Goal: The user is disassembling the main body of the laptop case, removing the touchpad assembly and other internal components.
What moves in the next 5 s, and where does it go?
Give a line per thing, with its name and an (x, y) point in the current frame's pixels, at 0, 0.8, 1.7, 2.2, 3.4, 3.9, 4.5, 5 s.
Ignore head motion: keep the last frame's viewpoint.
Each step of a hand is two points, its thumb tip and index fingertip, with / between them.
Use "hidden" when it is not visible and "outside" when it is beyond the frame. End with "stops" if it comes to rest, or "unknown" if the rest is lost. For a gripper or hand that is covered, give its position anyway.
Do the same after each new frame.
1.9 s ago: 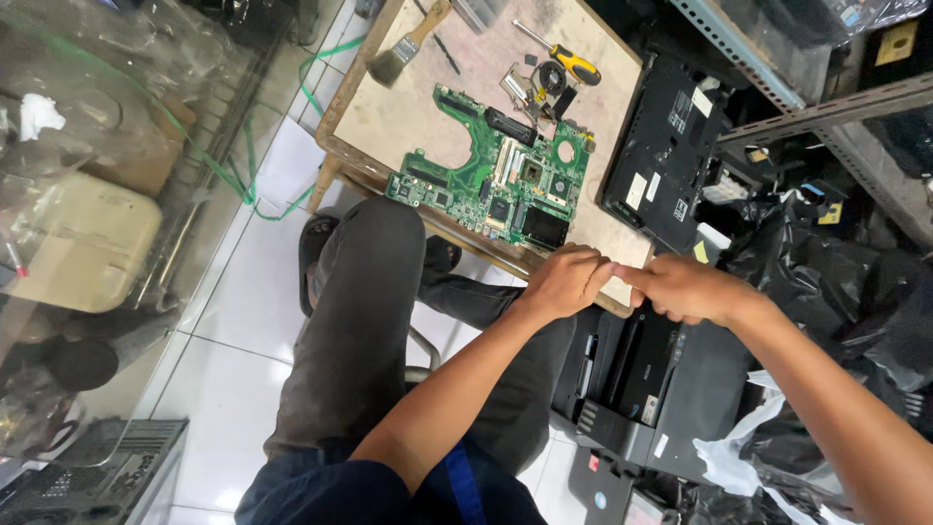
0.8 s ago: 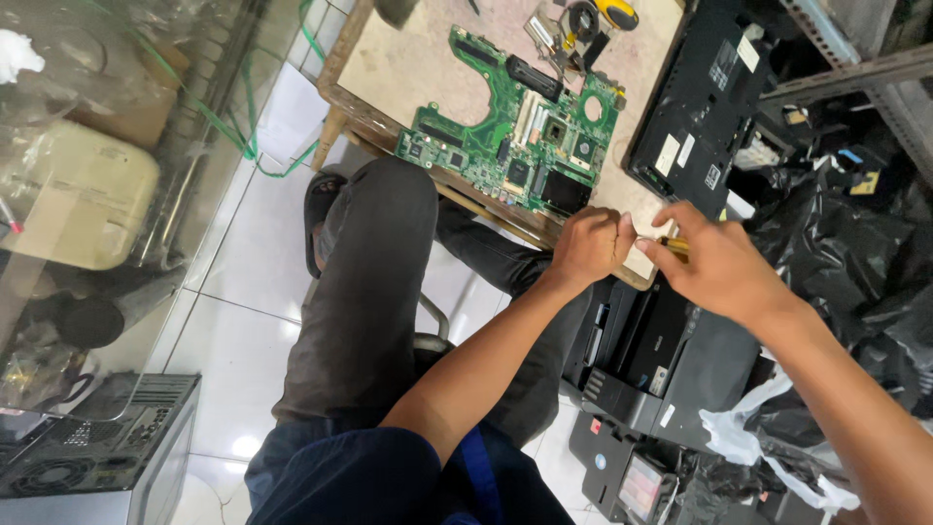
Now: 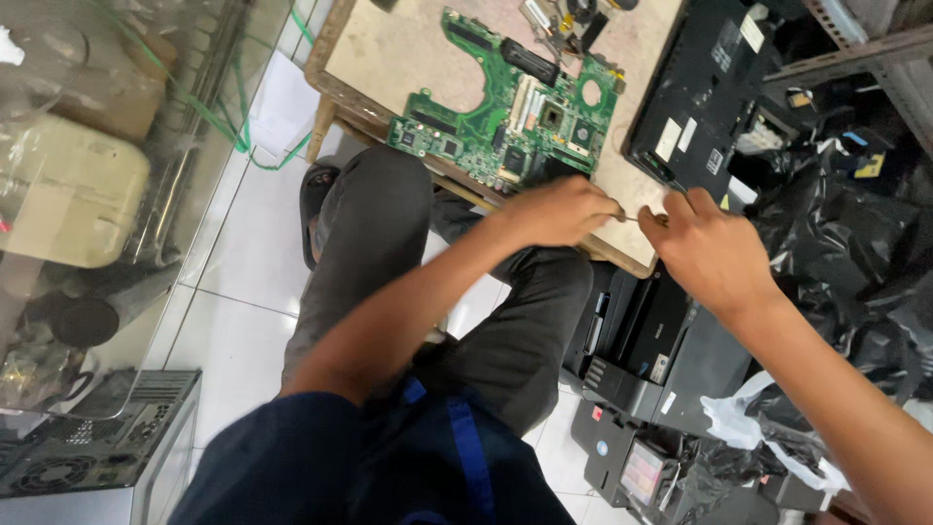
slim yellow screwdriver with black stripes: (652, 219) (628, 226) (631, 207) (657, 195) (646, 205) (637, 196) (662, 221) (688, 184)
left hand: (609, 215)/(622, 219) (585, 226)/(588, 217) (596, 212)/(603, 209) (600, 209)/(609, 204) (591, 216)/(593, 216) (587, 214)/(587, 202) (532, 205)/(547, 170) (546, 159)/(543, 152)
right hand: (676, 222)/(657, 221) (637, 237)/(643, 240) (658, 216)/(645, 204) (663, 196)/(656, 189) (672, 215)/(656, 192) (645, 193)/(635, 185) (671, 231)/(667, 222) (695, 187)/(695, 177)

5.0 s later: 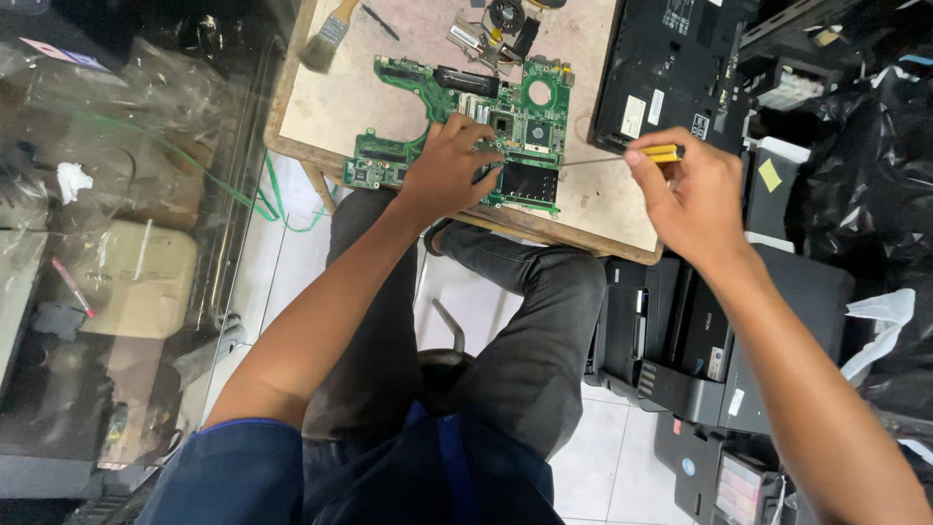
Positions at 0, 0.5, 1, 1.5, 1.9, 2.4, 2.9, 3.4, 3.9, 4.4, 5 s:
slim yellow screwdriver with black stripes: (627, 157) (581, 135) (569, 126) (550, 121) (559, 118) (565, 124) (565, 131) (560, 128) (551, 118) (555, 118) (550, 87)
left hand: (499, 168)/(497, 162) (495, 166)/(499, 157) (515, 144)/(538, 129) (546, 145)/(509, 148) (554, 141)/(554, 130) (550, 146)/(555, 137) (553, 155)/(554, 144) (549, 144)/(554, 137) (552, 150)/(550, 140) (543, 151)/(544, 137) (534, 138)/(536, 128)
right hand: (636, 159)/(631, 149) (587, 128)/(584, 125) (567, 129)/(567, 121) (550, 135)/(536, 123) (568, 113)/(568, 120) (561, 110)/(568, 116) (573, 123)/(572, 105) (564, 108)/(576, 96) (548, 128)/(547, 102) (564, 127)/(548, 114) (564, 100)/(569, 63)

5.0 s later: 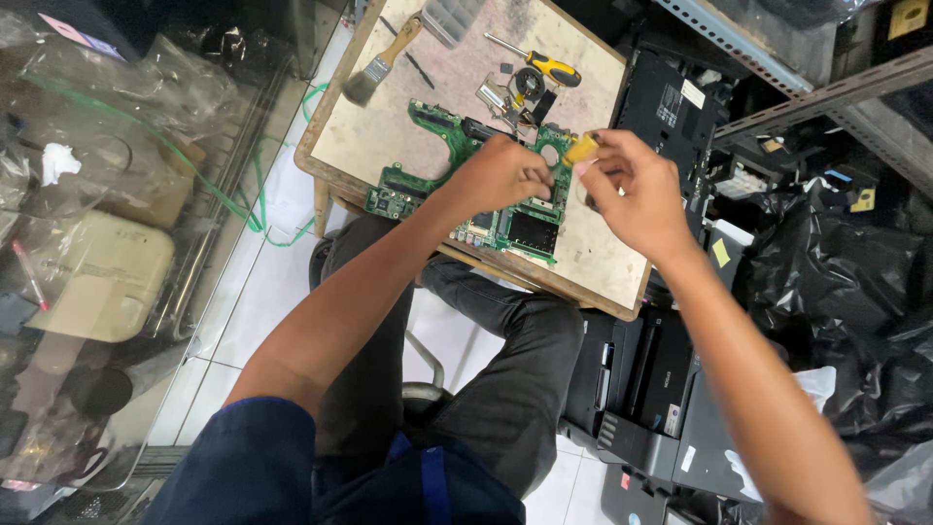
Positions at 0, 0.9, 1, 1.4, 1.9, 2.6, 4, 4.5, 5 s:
slim yellow screwdriver with black stripes: (574, 156) (470, 107) (471, 111) (472, 108) (465, 107) (467, 107) (644, 188) (632, 188) (632, 189)
left hand: (546, 195)/(550, 187) (500, 160)/(499, 146) (500, 165)/(499, 150) (503, 164)/(500, 151) (495, 162)/(494, 150) (496, 162)/(494, 152) (593, 213)/(601, 209) (570, 218)/(574, 212) (574, 219)/(577, 215)
right hand: (584, 170)/(593, 139) (515, 209)/(516, 208) (518, 210)/(517, 210) (514, 212)/(519, 206) (513, 209)/(514, 208) (516, 212)/(514, 209) (647, 176)/(643, 190) (632, 180)/(638, 193) (633, 180)/(641, 196)

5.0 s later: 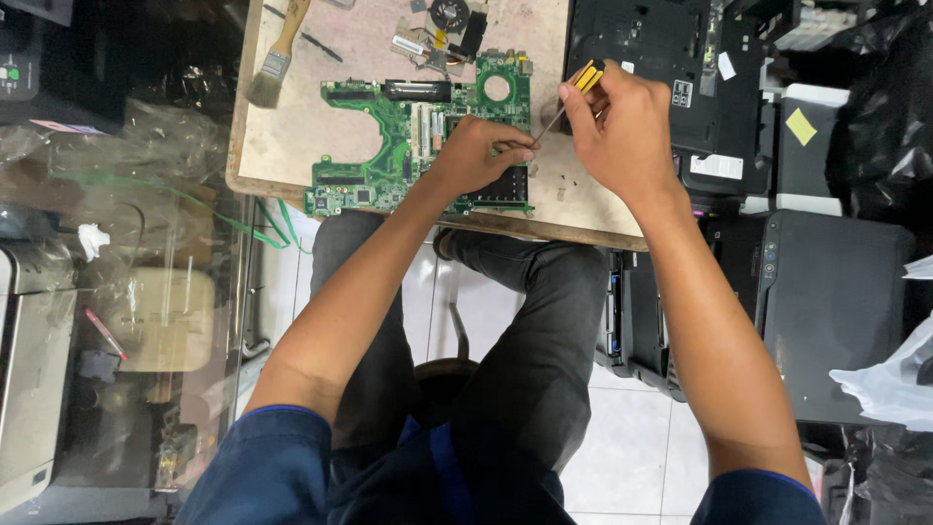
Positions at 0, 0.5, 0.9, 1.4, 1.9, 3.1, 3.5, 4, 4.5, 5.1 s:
slim yellow screwdriver with black stripes: (569, 99) (570, 99) (559, 110) (578, 116) (571, 111) (574, 133) (569, 113) (556, 125) (576, 102) (551, 107)
left hand: (533, 153)/(537, 148) (552, 124)/(549, 135) (557, 135)/(552, 141) (568, 145)/(557, 143) (567, 141)/(566, 141) (567, 146)/(580, 147) (570, 148)/(564, 145) (558, 151)/(560, 144) (558, 138)/(556, 134) (563, 152)/(549, 136)
right hand: (566, 88)/(583, 105) (558, 100)/(567, 106) (556, 65)/(579, 93) (578, 96)/(579, 103) (574, 118)/(562, 117) (589, 138)/(607, 128) (573, 112)/(562, 115) (560, 136)/(544, 115) (565, 106)/(573, 89) (562, 110)/(544, 92)

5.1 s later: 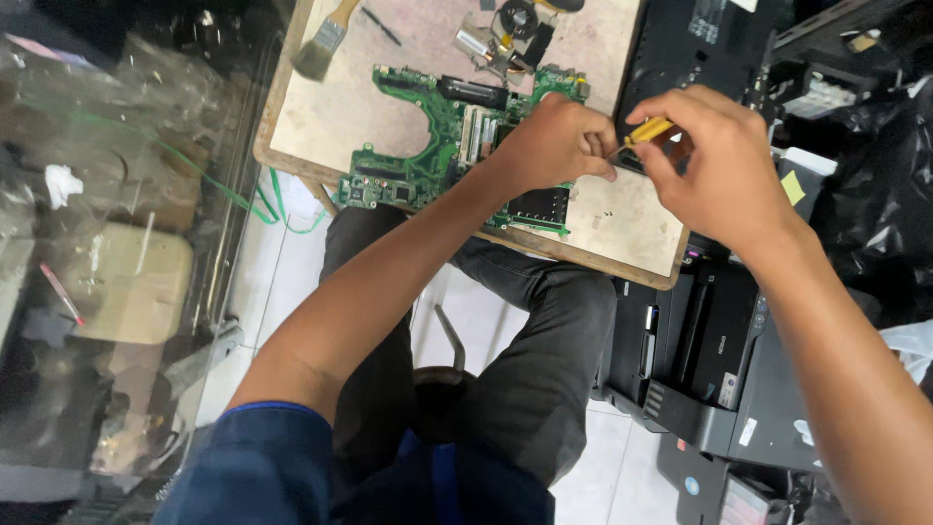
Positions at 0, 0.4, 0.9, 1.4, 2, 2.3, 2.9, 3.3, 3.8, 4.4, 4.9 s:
green laptop motherboard: (468, 141) (468, 141) (468, 141) (468, 141) (468, 141) (468, 141) (468, 141) (467, 147) (523, 18) (543, 81) (551, 73)
slim yellow screwdriver with black stripes: (633, 140) (638, 140) (544, 74) (561, 60) (550, 46) (541, 26) (643, 159) (620, 208) (649, 149) (653, 73) (635, 86)
left hand: (617, 182)/(608, 164) (615, 180)/(606, 167) (544, 111)/(547, 108) (544, 120)/(549, 108) (534, 106)/(544, 99) (536, 99)/(553, 88) (494, 227)/(530, 195) (510, 224)/(540, 197) outside outside outside
right hand: (642, 145)/(631, 124) (648, 134)/(652, 120) (556, 194)/(562, 182) (573, 181)/(577, 185) (595, 191)/(603, 189) (594, 181)/(597, 169) (621, 159)/(617, 171) (606, 195)/(598, 193) (627, 135)/(625, 120) (626, 71)/(608, 117) (596, 102)/(611, 96)

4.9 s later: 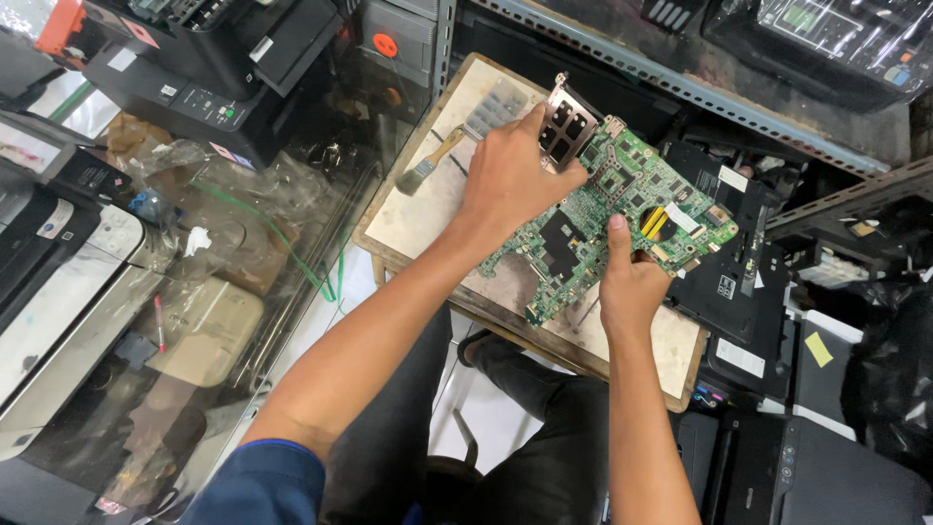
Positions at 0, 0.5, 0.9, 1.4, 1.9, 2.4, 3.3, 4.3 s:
green laptop motherboard: (583, 216) (584, 222) (587, 226) (608, 244) (611, 248) (617, 267) (578, 243) (529, 266)
slim yellow screwdriver with black stripes: (647, 233) (648, 241) (651, 247) (694, 246) (706, 241) (724, 245) hidden (687, 321)
left hand: (574, 165)/(543, 112) (578, 167)/(547, 111) (578, 176)/(554, 116) (582, 206)/(587, 150) (569, 205)/(573, 156) (584, 211)/(592, 194) (592, 299)/(626, 292) (541, 329)/(584, 318)
right hand: (617, 241)/(630, 239) (617, 226)/(628, 289) (627, 248)/(634, 266) (672, 224)/(661, 260) (692, 225)/(681, 253) (702, 252)/(677, 222) (753, 280)/(732, 272) (685, 308)/(673, 313)

